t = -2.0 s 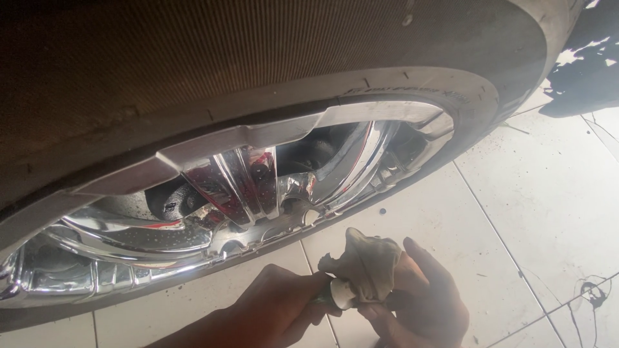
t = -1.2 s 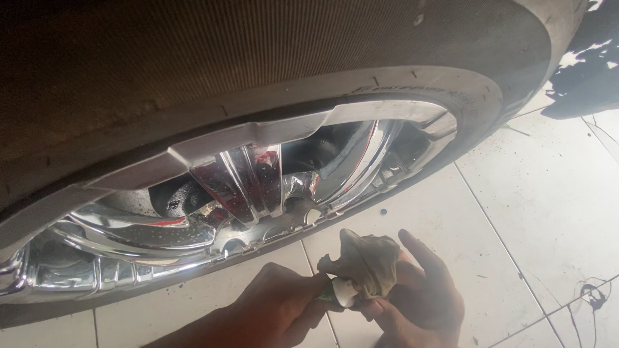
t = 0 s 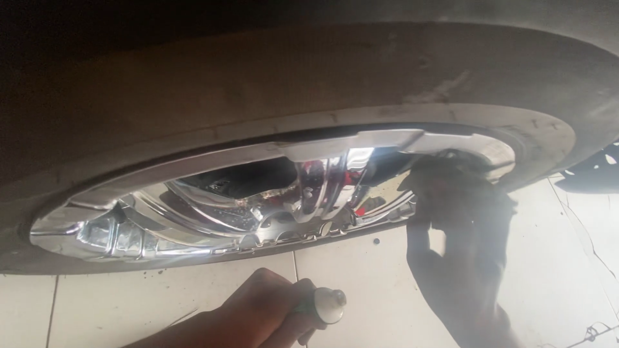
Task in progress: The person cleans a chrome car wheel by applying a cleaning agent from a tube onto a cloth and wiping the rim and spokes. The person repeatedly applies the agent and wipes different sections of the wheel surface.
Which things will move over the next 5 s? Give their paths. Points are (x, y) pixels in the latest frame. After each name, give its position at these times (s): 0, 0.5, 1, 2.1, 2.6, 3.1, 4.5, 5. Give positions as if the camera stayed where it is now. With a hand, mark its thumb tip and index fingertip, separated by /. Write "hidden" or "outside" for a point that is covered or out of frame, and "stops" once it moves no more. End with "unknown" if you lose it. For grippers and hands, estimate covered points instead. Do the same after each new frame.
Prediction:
beige polishing cloth: (443, 179) (407, 185) (408, 198) (367, 223) (399, 195) (415, 185) (315, 237) (363, 200)
green and white polish tube: (325, 305) (324, 305) (325, 307) (319, 303) (309, 312) (299, 319) (311, 324) (281, 314)
left hand: (327, 312)/(324, 317) (314, 320)/(313, 316) (313, 322)/(313, 320) (313, 318)/(308, 313) unknown
right hand: (432, 206)/(431, 193) (397, 216)/(379, 196) (399, 229)/(404, 208) (370, 253)/(370, 230) (394, 215)/(405, 184) (392, 195)/(422, 179) (303, 288)/(371, 224) (340, 257)/(405, 181)

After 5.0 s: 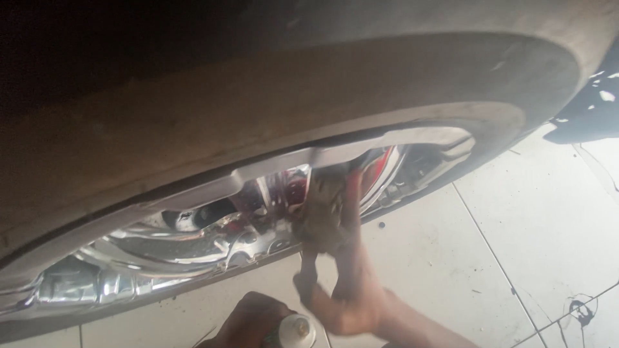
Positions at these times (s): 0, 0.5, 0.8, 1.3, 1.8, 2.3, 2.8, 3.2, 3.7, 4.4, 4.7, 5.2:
beige polishing cloth: (324, 213) (304, 244) (307, 229) (289, 238) (287, 210) (299, 217) (278, 231) (296, 241) (295, 232) (305, 229) (289, 219) (299, 232)
green and white polish tube: (277, 336) (256, 330) (236, 331) (221, 326) (223, 328) (230, 327) (223, 331) (227, 337) (233, 335) (230, 335) (238, 336) (236, 339)
right hand: (312, 276)/(362, 185) (311, 300)/(359, 203) (309, 304)/(356, 188) (292, 327)/(327, 197) (289, 301)/(320, 161) (293, 305)/(334, 172) (279, 333)/(305, 201) (284, 331)/(313, 195) (294, 317)/(311, 197) (281, 327)/(299, 218) (293, 322)/(284, 269) (293, 337)/(271, 272)

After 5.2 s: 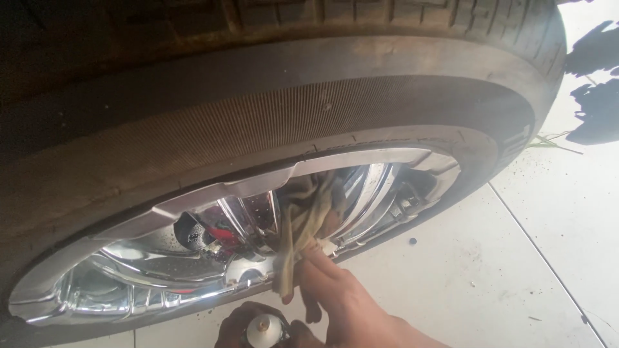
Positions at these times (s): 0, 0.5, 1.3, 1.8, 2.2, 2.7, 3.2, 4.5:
beige polishing cloth: (304, 222) (304, 231) (298, 237) (284, 209) (287, 197) (287, 205) (291, 227) (300, 241)
green and white polish tube: (264, 331) (261, 332) (253, 339) (256, 334) (261, 331) (259, 335) (256, 332) (244, 336)
left hand: (273, 323)/(272, 318) (281, 333)/(275, 313) (253, 317)/(269, 318) (248, 311)/(273, 314) (267, 336)/(277, 315) (248, 314)/(270, 313) (255, 318)/(274, 317) (271, 337)/(271, 309)
right hand: (298, 324)/(277, 262) (308, 318)/(289, 286) (304, 315)/(286, 285) (295, 299)/(274, 263) (300, 289)/(288, 263) (301, 301)/(277, 258) (294, 323)/(265, 267) (302, 329)/(280, 289)

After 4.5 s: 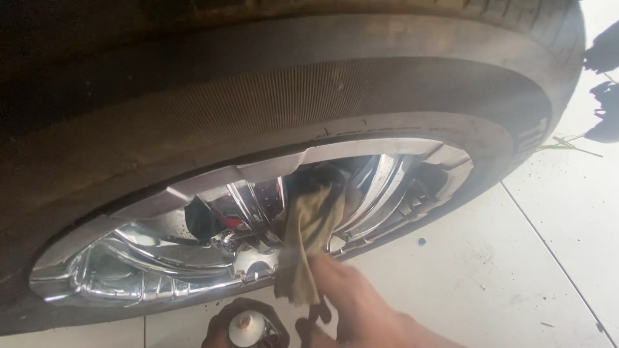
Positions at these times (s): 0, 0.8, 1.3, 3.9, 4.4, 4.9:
beige polishing cloth: (309, 234) (316, 230) (309, 206) (277, 233) (303, 207) (308, 206)
green and white polish tube: (247, 329) (252, 328) (260, 326) hidden hidden (278, 339)
right hand: (308, 321)/(287, 280) (306, 318)/(292, 278) (298, 304)/(277, 256) (284, 295)/(289, 261) (279, 270)/(302, 210) (302, 278)/(313, 245)

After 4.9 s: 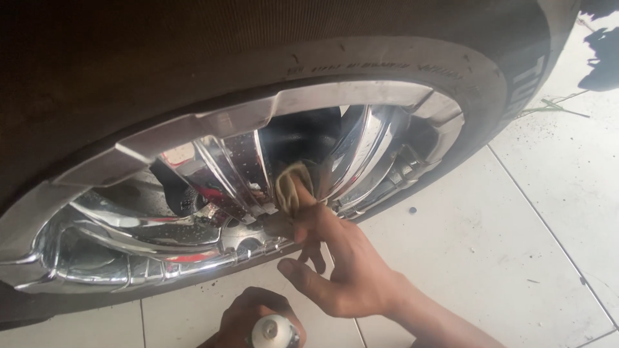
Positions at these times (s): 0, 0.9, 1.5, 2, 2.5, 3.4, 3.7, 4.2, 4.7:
beige polishing cloth: (290, 193) (307, 271) (312, 265) (331, 263) (307, 200) (300, 200) (317, 200) (330, 204) (314, 215)
green and white polish tube: (272, 333) (300, 302) (312, 306) (276, 310) (268, 316) (275, 311) (264, 317) (265, 321) (277, 314)
left hand: (295, 341)/(289, 342) (308, 303)/(321, 294) (306, 318)/(306, 326) (280, 312)/(280, 304) (276, 318)/(280, 323) (279, 307)/(282, 315) (269, 312)/(270, 325) (267, 317)/(269, 326) (277, 319)/(280, 325)
right hand: (288, 270)/(298, 235) (369, 310)/(371, 301) (346, 319)/(366, 309) (403, 302)/(390, 288) (291, 259)/(308, 231) (291, 260)/(304, 224) (309, 257)/(310, 220) (332, 254)/(329, 185) (329, 240)/(341, 228)

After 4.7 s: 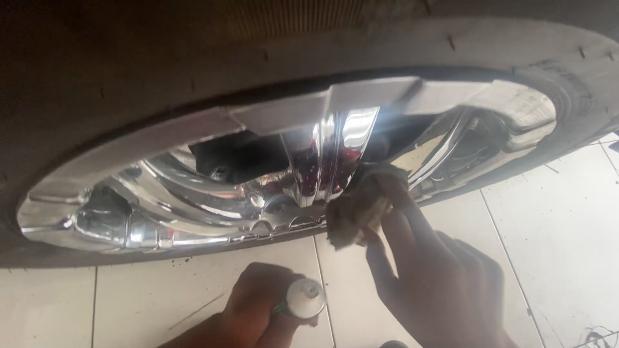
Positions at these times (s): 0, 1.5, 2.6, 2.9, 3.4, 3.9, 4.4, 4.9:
beige polishing cloth: (360, 207) (318, 208) (343, 210) (419, 206) (420, 190) (422, 175) (385, 194) (430, 159)
green and white polish tube: (304, 299) (315, 281) (295, 291) (286, 301) (304, 296) (287, 303) (271, 303) (278, 323)
left hand: (302, 304)/(306, 311) (312, 290)/(312, 294) (295, 291)/(295, 288) (290, 307)/(288, 315) (304, 304)/(300, 304) (290, 303)/(289, 314) (275, 299)/(273, 315) (288, 321)/(279, 330)
right hand: (371, 234)/(389, 225) (350, 250)/(359, 188) (386, 226)/(393, 166) (454, 203)/(494, 144) (424, 210)/(466, 155) (429, 178)/(442, 163) (400, 212)/(402, 197) (449, 182)/(459, 158)

